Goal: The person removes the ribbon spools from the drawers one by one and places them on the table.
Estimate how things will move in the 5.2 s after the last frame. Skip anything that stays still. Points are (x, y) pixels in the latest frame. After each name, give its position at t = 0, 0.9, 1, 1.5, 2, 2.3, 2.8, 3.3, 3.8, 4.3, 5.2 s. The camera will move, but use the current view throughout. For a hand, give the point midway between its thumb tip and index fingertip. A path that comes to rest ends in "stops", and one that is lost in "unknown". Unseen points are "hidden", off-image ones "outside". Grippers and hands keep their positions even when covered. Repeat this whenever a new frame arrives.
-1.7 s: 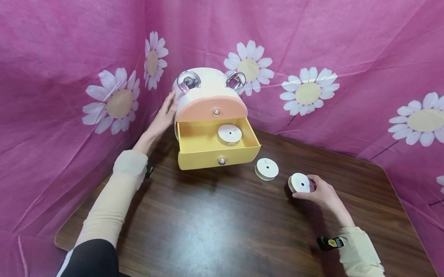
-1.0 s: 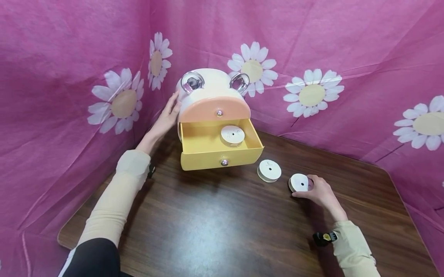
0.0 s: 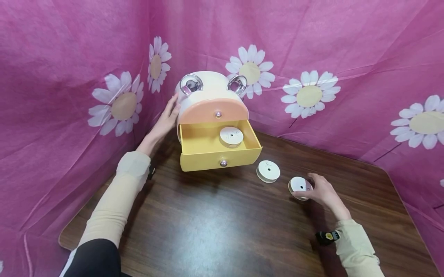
white ribbon spool: (231, 136) (231, 136) (231, 136) (231, 136) (231, 136) (231, 136) (231, 136) (231, 136) (229, 137) (231, 136) (252, 135)
right hand: (307, 186) (245, 135) (239, 136) (228, 141) (230, 139) (231, 141) (232, 144) (232, 142) (229, 141) (234, 142) (257, 141)

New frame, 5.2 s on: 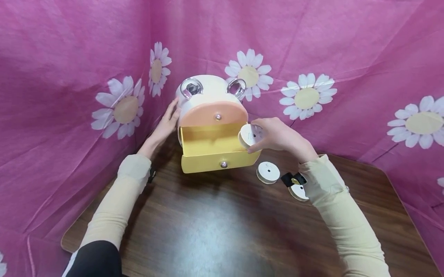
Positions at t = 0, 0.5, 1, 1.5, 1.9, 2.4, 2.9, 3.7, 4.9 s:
white ribbon spool: (251, 136) (272, 148) (279, 165) (280, 181) (275, 190) (269, 198) (265, 201) stops
right hand: (256, 142) (276, 156) (281, 169) (282, 185) (278, 195) (272, 202) (269, 205) (267, 204) (227, 166)

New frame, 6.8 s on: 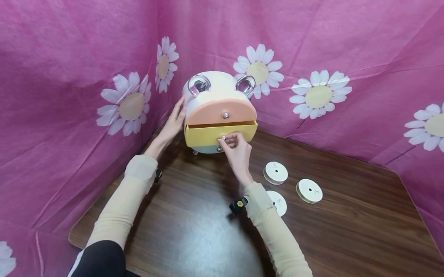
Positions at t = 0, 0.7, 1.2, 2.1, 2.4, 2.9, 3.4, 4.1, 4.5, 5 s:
green drawer: (212, 149) (212, 149) (212, 149) (212, 149) (216, 146) (217, 147) (218, 150) (221, 159) (223, 161) (224, 164)
right hand: (227, 138) (225, 134) (227, 137) (222, 150) (221, 149) (222, 151) (224, 157) (227, 167) (229, 172) (230, 177)

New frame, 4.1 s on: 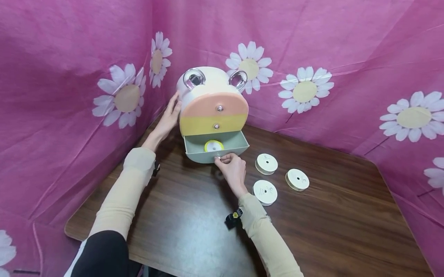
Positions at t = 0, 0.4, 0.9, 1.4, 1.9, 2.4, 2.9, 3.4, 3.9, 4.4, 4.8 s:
right hand: (221, 159) (223, 164) (224, 168) (232, 166) (235, 145) (229, 143) (225, 144) (219, 149) (216, 151) (216, 155) (218, 158)

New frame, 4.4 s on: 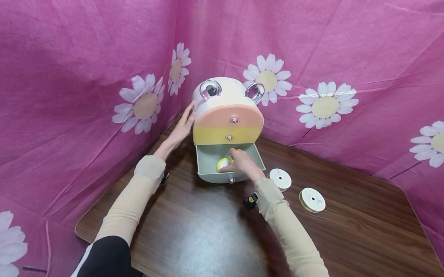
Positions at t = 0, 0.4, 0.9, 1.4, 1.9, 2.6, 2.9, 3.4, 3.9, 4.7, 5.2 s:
yellow ribbon spool: (227, 165) (227, 165) (227, 165) (228, 165) (228, 164) (239, 156) (247, 154) (261, 157) (273, 166) (294, 187) (303, 200)
right hand: (228, 165) (229, 168) (232, 170) (232, 167) (233, 165) (241, 157) (249, 155) (264, 159) (277, 169) (297, 190) (307, 205)

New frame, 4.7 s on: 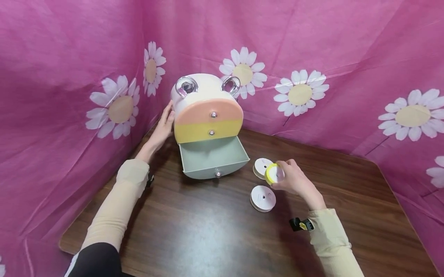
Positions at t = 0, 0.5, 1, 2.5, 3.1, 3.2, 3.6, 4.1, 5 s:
yellow ribbon spool: (275, 174) (285, 185) (292, 199) (295, 211) stops
right hand: (279, 177) (290, 189) (299, 201) (301, 213) (301, 213) (300, 213) (299, 211) (291, 199) (255, 183)

